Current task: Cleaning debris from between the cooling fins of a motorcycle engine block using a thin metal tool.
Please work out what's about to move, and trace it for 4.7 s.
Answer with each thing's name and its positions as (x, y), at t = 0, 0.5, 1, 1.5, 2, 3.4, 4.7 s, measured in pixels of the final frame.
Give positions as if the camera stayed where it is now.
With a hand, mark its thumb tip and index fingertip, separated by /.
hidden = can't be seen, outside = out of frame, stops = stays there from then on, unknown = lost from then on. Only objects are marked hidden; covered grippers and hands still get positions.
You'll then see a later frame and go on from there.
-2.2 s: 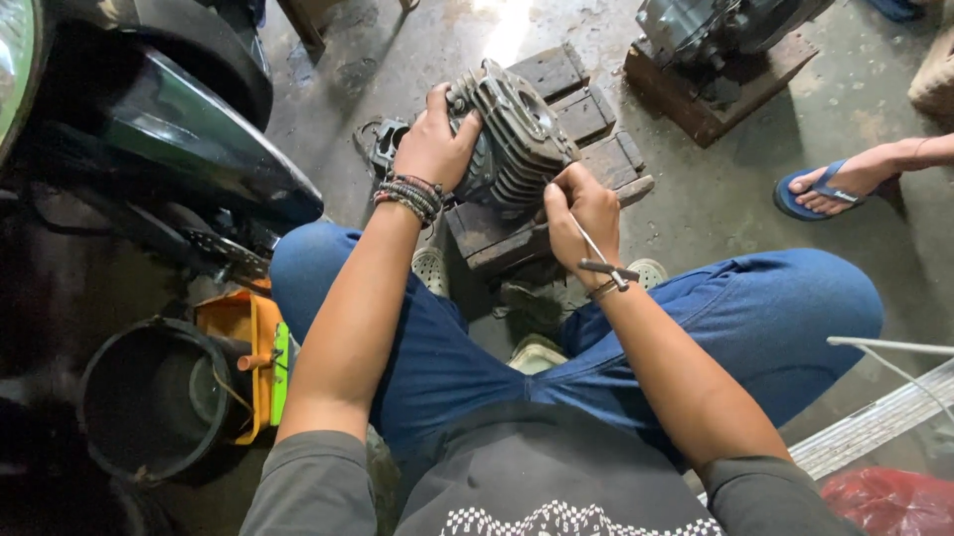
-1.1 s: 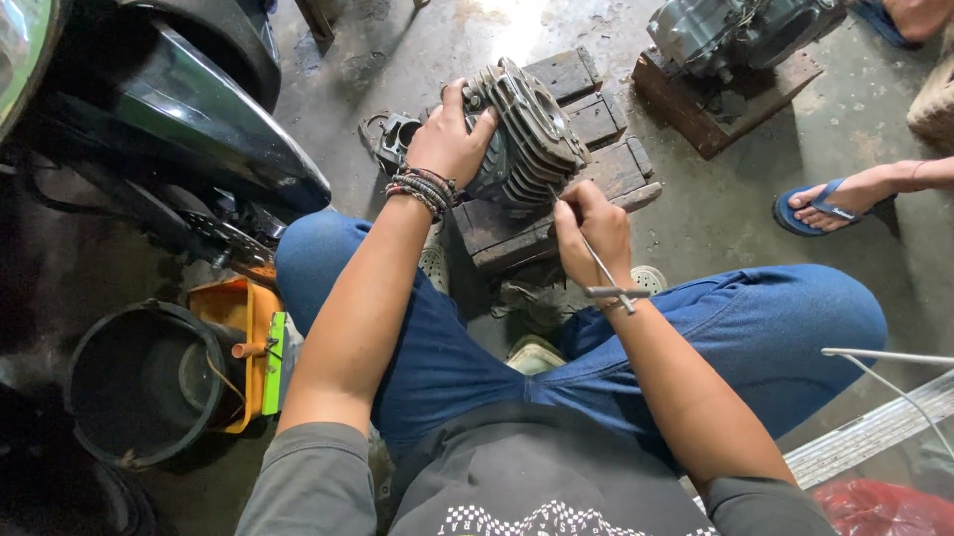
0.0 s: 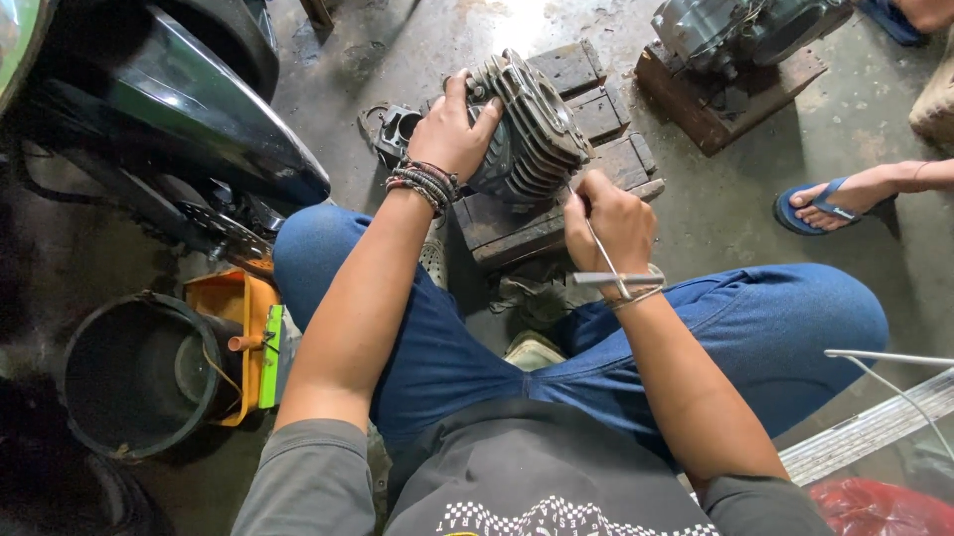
thin metal T-handle tool: (598, 244) (623, 237) (618, 234) (623, 232) (623, 227) (616, 231) (624, 222)

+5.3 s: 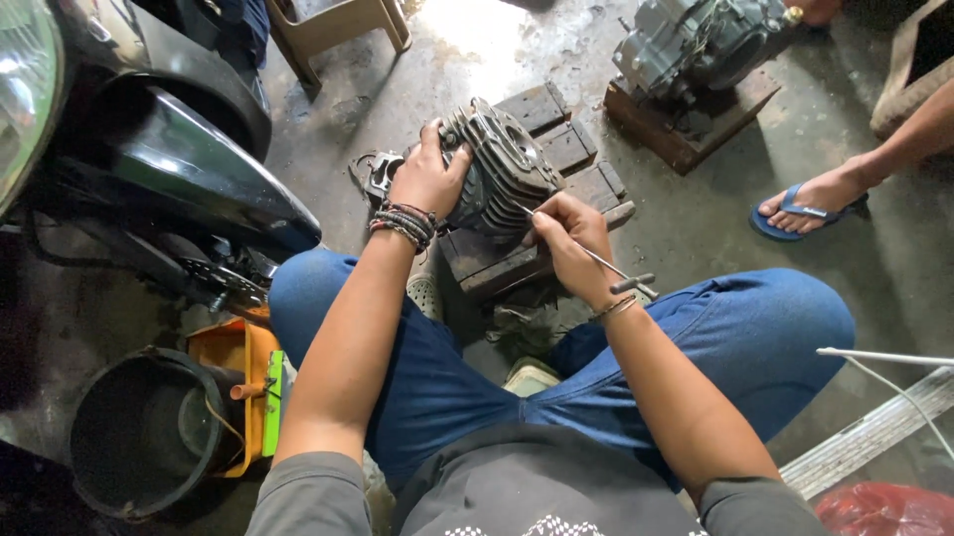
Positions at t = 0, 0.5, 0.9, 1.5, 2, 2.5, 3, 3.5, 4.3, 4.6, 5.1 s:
thin metal T-handle tool: (589, 253) (590, 257) (589, 249) (587, 254) (587, 253) (590, 252) (590, 251) (580, 259) (560, 269) (576, 267) (569, 262)
right hand: (539, 216)/(531, 228) (538, 227)/(533, 241) (549, 214)/(542, 224) (543, 216)/(541, 225) (547, 219)/(543, 225) (552, 220)/(547, 229) (554, 218)/(551, 226) (546, 218)/(544, 224) (525, 223)/(524, 223) (544, 229)/(535, 232) (534, 215)/(529, 223)

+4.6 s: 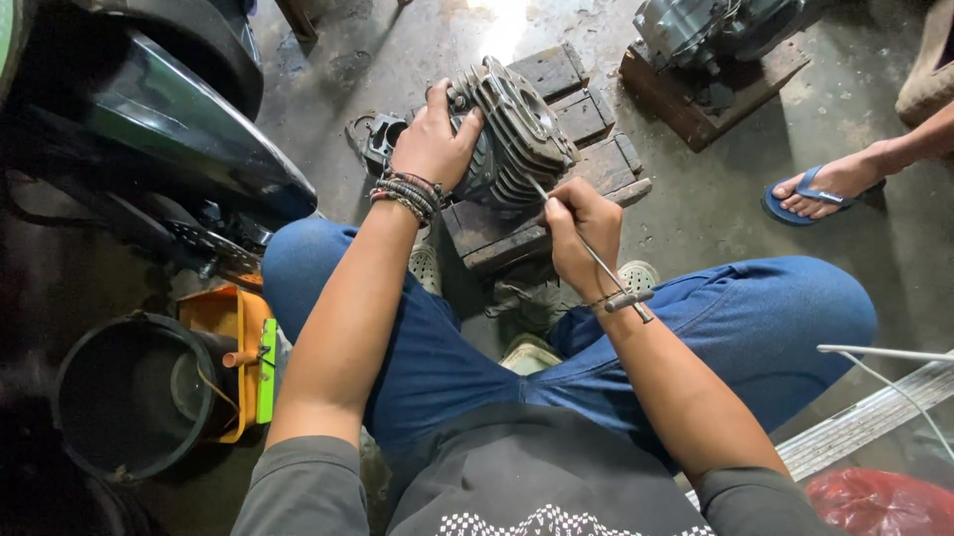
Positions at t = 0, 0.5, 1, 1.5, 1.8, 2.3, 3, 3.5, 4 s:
thin metal T-handle tool: (589, 249) (581, 243) (573, 246) (575, 254) (584, 249) (584, 250) (607, 240) (623, 239) (604, 208)
finned motorcycle engine block: (504, 136) (504, 140) (505, 138) (506, 141) (504, 145) (504, 142) (504, 144) (496, 159) (506, 143)
left hand: (475, 114)/(442, 80) (479, 118)/(450, 86) (480, 119)/(450, 88) (479, 120)/(450, 90) (476, 120)/(445, 87) (476, 121)/(444, 87) (476, 122)/(443, 87) (471, 140)/(440, 104) (475, 152)/(444, 115)
right hand: (556, 205)/(547, 208) (547, 189)/(540, 198) (549, 190)/(546, 196) (548, 199)/(542, 207) (557, 205)/(553, 207) (550, 206)/(541, 213) (570, 202)/(566, 211) (578, 197)/(567, 209) (551, 161)/(545, 156)

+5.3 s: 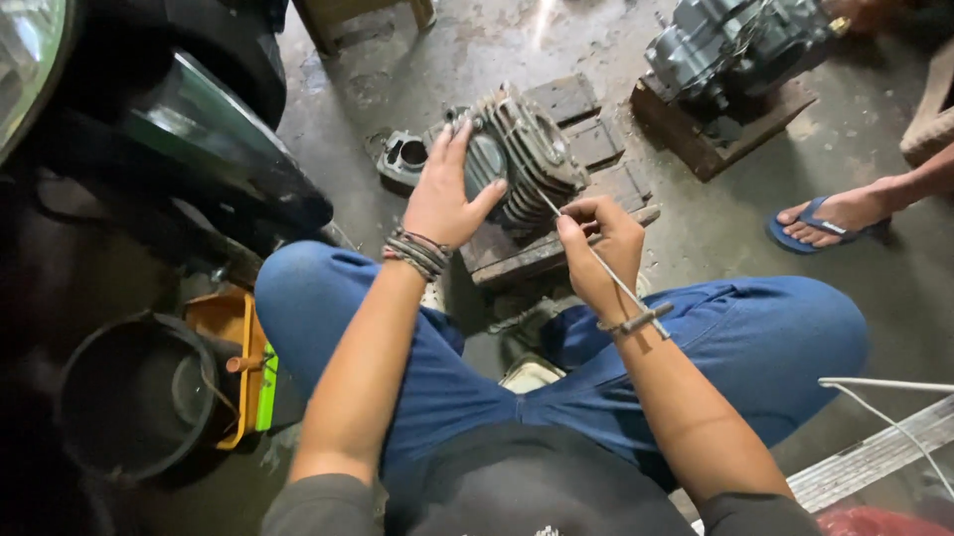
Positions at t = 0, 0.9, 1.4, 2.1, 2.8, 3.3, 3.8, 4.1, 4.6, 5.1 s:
thin metal T-handle tool: (602, 264) (583, 269) (587, 264) (597, 263) (593, 263) (591, 270) (585, 271) (585, 264) (579, 269) (584, 277)
right hand: (559, 215)/(562, 213) (547, 214)/(542, 216) (549, 213)/(545, 215) (562, 215)/(558, 216) (561, 217)/(554, 217) (552, 218)/(548, 218) (548, 218)/(544, 218) (553, 216)/(550, 215) (549, 221)/(547, 221) (547, 218)/(543, 219)

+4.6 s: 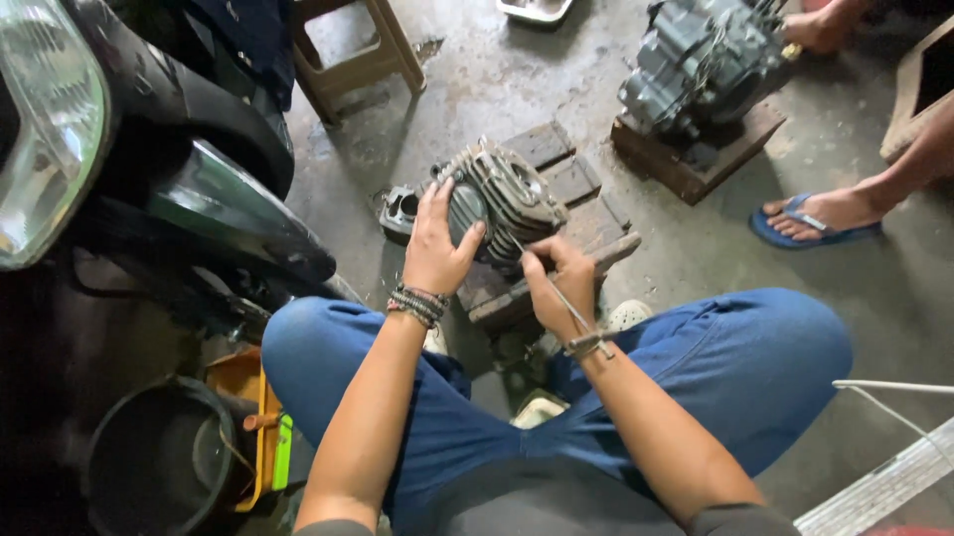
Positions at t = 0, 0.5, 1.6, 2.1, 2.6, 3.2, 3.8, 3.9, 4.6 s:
thin metal T-handle tool: (560, 296) (566, 303) (580, 290) (582, 283) (580, 287) (567, 285) (569, 290) (565, 289) (558, 294)
right hand: (528, 254)/(526, 254) (527, 251)/(523, 253) (541, 252)/(536, 253) (546, 246)/(541, 247) (545, 244)/(542, 247) (536, 246)/(531, 246) (531, 246)/(527, 245) (533, 244)/(531, 244) (525, 253)/(522, 251)

